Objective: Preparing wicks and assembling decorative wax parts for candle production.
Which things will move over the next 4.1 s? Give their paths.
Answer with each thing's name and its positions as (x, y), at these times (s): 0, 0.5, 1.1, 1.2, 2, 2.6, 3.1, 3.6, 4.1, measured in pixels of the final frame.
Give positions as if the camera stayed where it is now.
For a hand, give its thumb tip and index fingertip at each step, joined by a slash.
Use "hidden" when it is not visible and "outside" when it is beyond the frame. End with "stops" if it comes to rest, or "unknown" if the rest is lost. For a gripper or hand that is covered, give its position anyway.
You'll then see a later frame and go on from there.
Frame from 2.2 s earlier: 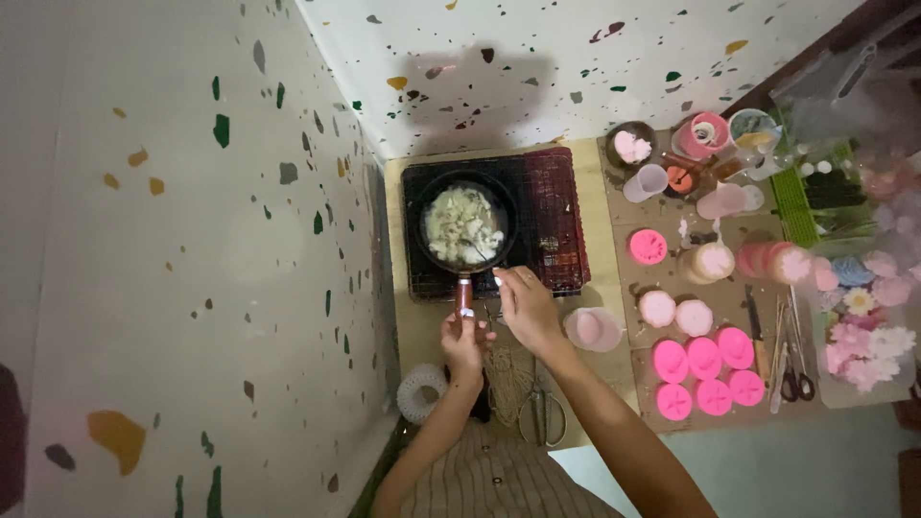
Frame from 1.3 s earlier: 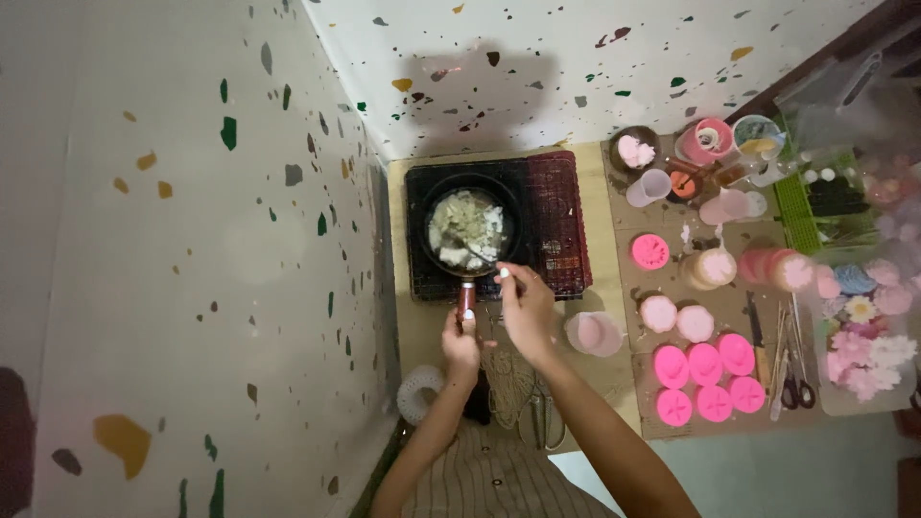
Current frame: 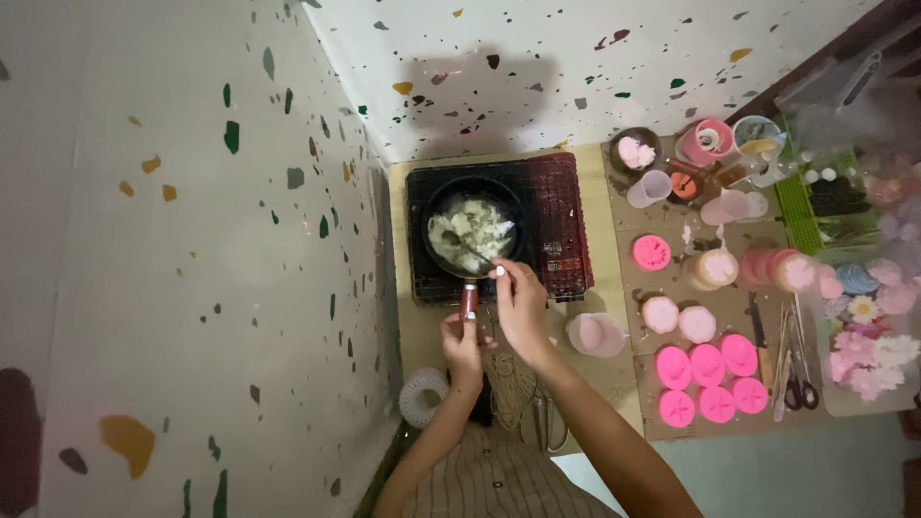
metal spoon: (471, 250) (504, 239) (496, 251) (480, 246) (484, 228) (500, 229) (491, 247) (494, 245) (520, 238)
left hand: (469, 315)/(463, 315) (468, 315)/(463, 317) (472, 317)/(463, 317) (476, 320)/(464, 317) (484, 333)/(478, 325) (485, 333)/(481, 326) (491, 333)/(495, 332) stops
right hand: (502, 272)/(496, 261) (521, 267)/(516, 254) (519, 268)/(512, 260) (510, 271)/(505, 261) (498, 257)/(495, 243) (511, 254)/(508, 241) (518, 261)/(510, 255) (508, 258)/(504, 250) (538, 254)/(534, 246)

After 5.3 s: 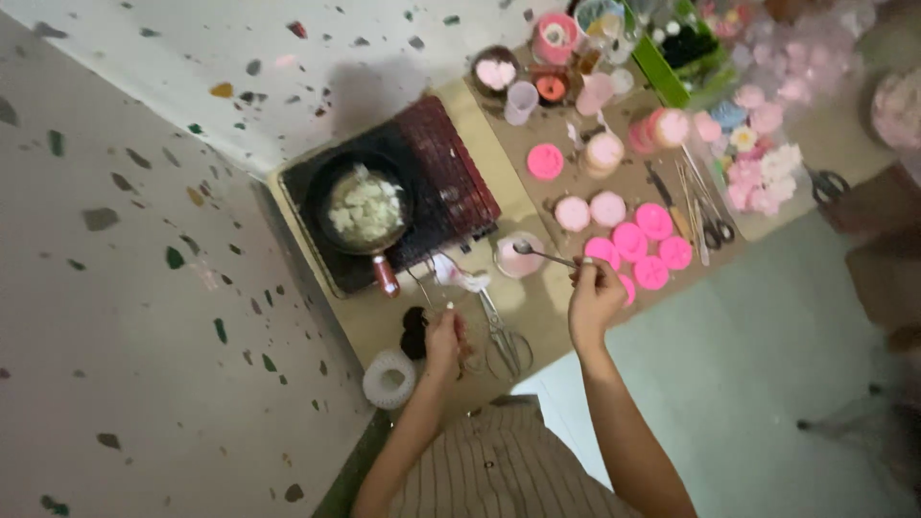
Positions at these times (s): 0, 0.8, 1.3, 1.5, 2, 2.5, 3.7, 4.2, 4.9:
metal spoon: (547, 256) (526, 252) stops
beige silicone flower mold: (604, 151) (604, 151) (604, 151) (604, 151) (607, 127) (551, 273) (583, 320) (573, 304) (578, 328)
pale pink wax flower: (606, 150) (606, 150) (606, 150) (606, 150) (607, 124) (557, 277) (586, 320) (576, 310) (580, 333)
left hand: (452, 311)/(463, 320) (466, 320)/(471, 328) (491, 332)/(491, 326) (487, 325)/(488, 319) (485, 330)/(492, 327) (547, 278)/(550, 257) (605, 335)/(607, 315) (594, 323)/(595, 302) (603, 348)/(609, 325)
right hand: (587, 260)/(578, 258) (632, 271)/(631, 274) (608, 176)/(612, 173) (606, 168)/(618, 158) (585, 136)/(637, 102) (544, 303)/(596, 238) (620, 335)/(615, 330) (612, 330)/(597, 328) (632, 335)/(609, 335)

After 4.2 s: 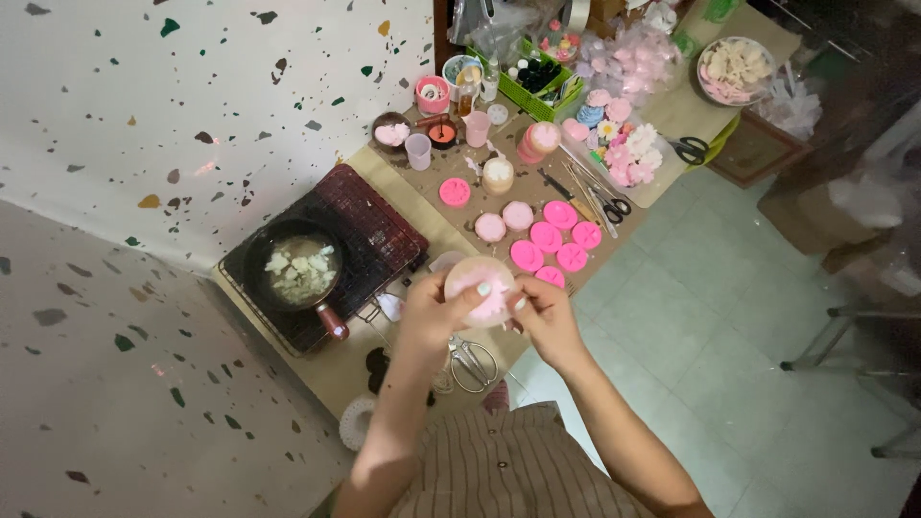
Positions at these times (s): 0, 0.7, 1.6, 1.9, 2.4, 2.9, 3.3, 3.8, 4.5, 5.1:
beige silicone flower mold: (481, 291) (488, 308) (485, 307) (484, 304) (501, 326) (501, 322) (496, 305) (495, 315) (494, 308) (489, 288)
pale pink wax flower: (484, 295) (489, 311) (486, 310) (487, 305) (498, 320) (503, 322) (497, 308) (497, 317) (495, 309) (488, 290)
left hand: (487, 294)/(489, 281) (495, 311)/(501, 293) (496, 313)/(498, 294) (492, 308)/(495, 289) (513, 336)/(496, 314) (510, 333)/(502, 313) (500, 315)/(500, 298) (492, 330)/(500, 306) (490, 323)/(494, 305) (444, 280)/(470, 280)
right hand: (512, 300)/(507, 305) (521, 296)/(517, 307) (516, 301)/(493, 301) (523, 288)/(499, 302) (507, 300)/(523, 311) (536, 283)/(506, 302) (532, 304)/(522, 292) (531, 288)/(508, 303) (532, 276)/(500, 287) (522, 297)/(509, 284)

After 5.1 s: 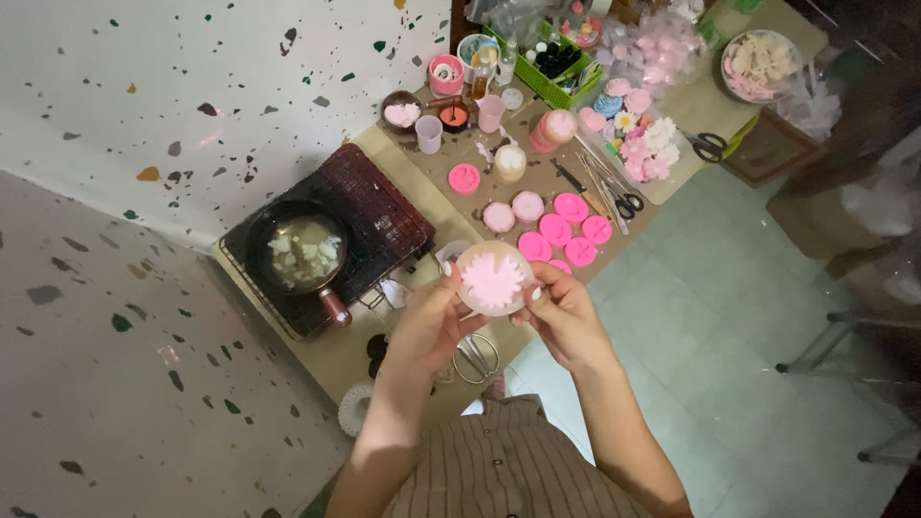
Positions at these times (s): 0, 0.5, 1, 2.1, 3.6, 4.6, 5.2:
beige silicone flower mold: (494, 278) (494, 281) (486, 275) (493, 269) (449, 261) (384, 296) (377, 245)
pale pink wax flower: (492, 281) (496, 286) (488, 279) (503, 277) (581, 230) (672, 141) (650, 150)
left hand: (449, 268)/(474, 269) (451, 271)/(480, 277) (447, 271)/(470, 270) (476, 278)/(479, 271) (419, 272)/(432, 266) (367, 298)/(370, 292) (357, 266)/(360, 264)
right hand: (528, 288)/(514, 275) (531, 285)/(504, 262) (521, 274)/(502, 267) (480, 299)/(514, 252) (591, 244)/(557, 238) (672, 161)/(681, 150) (575, 263)/(576, 260)

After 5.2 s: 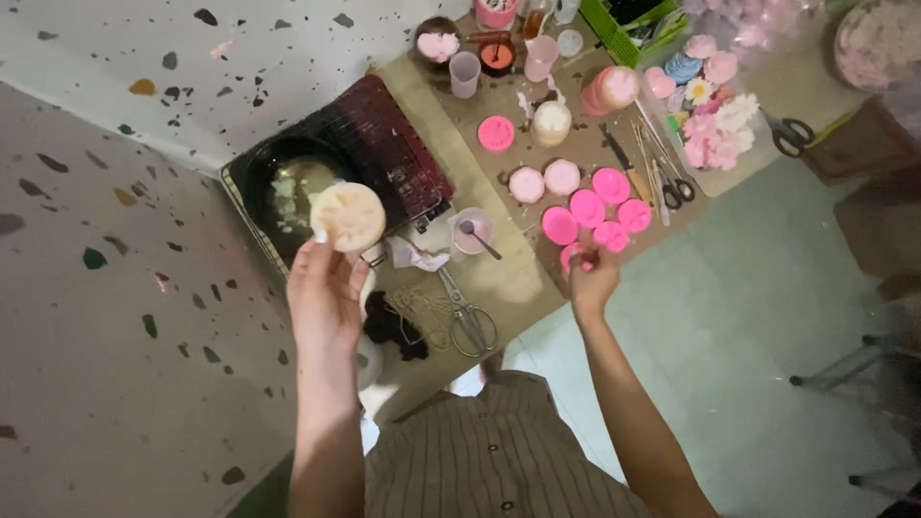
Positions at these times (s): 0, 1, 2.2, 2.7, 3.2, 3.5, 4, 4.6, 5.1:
beige silicone flower mold: (347, 217) (417, 239) (478, 283) (476, 285) (479, 278) (481, 276) (472, 262) (479, 264) (517, 289)
short candle wick: hidden (563, 275) (500, 289) (489, 295) (491, 287) (491, 285) (485, 270) (490, 273) (542, 290)
left hand: (320, 240)/(325, 236) (392, 257)/(390, 242) (457, 312)/(445, 264) (476, 326)/(438, 279) (468, 313)/(435, 261) (473, 309)/(434, 256) (462, 294)/(423, 241) (478, 301)/(473, 266) (501, 347)/(494, 296)
right hand: (582, 254)/(585, 251) (551, 273)/(553, 269) (503, 304)/(547, 305) (494, 297)/(529, 303) (492, 293)/(525, 283) (493, 290)/(526, 272) (485, 281)/(519, 259) (491, 273)/(525, 257) (525, 292)/(580, 283)

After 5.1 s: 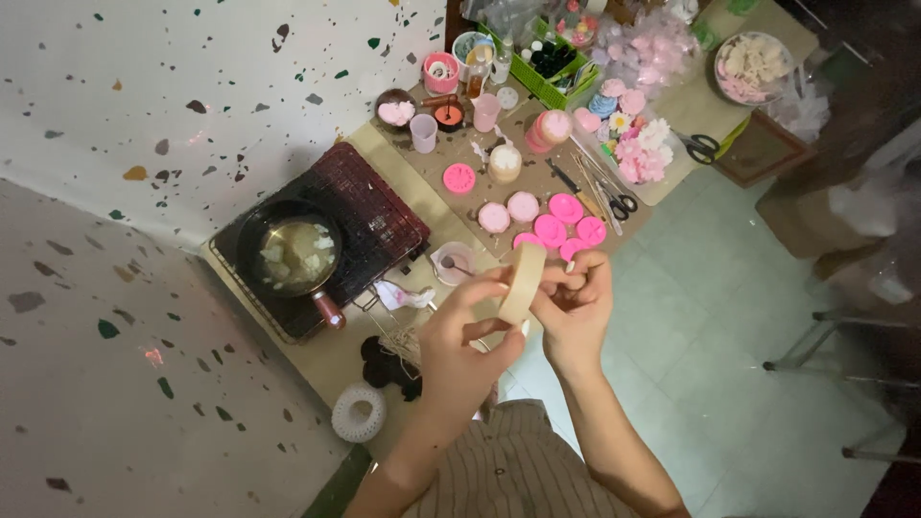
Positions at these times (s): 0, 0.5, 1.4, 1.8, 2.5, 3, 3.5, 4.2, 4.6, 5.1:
beige silicone flower mold: (522, 283) (533, 291) (490, 271) (493, 224) (459, 178) (481, 174) (477, 161) stops
left hand: (520, 333)/(507, 286) (529, 336)/(484, 286) (474, 294)/(454, 259) (424, 301)/(405, 273) (348, 323)/(367, 330) (342, 327)/(363, 336) (353, 347)/(371, 353) (357, 332)/(374, 341) (360, 336)/(382, 344) (418, 319)/(419, 317)
right hand: (529, 289)/(573, 273) (537, 302)/(585, 290) (520, 277)/(521, 257) (501, 233)/(501, 240) (458, 162)/(456, 166) (480, 173)/(478, 173) (477, 161)/(485, 161) (474, 158)/(479, 152) (449, 169)/(454, 165) (458, 195)/(473, 215)

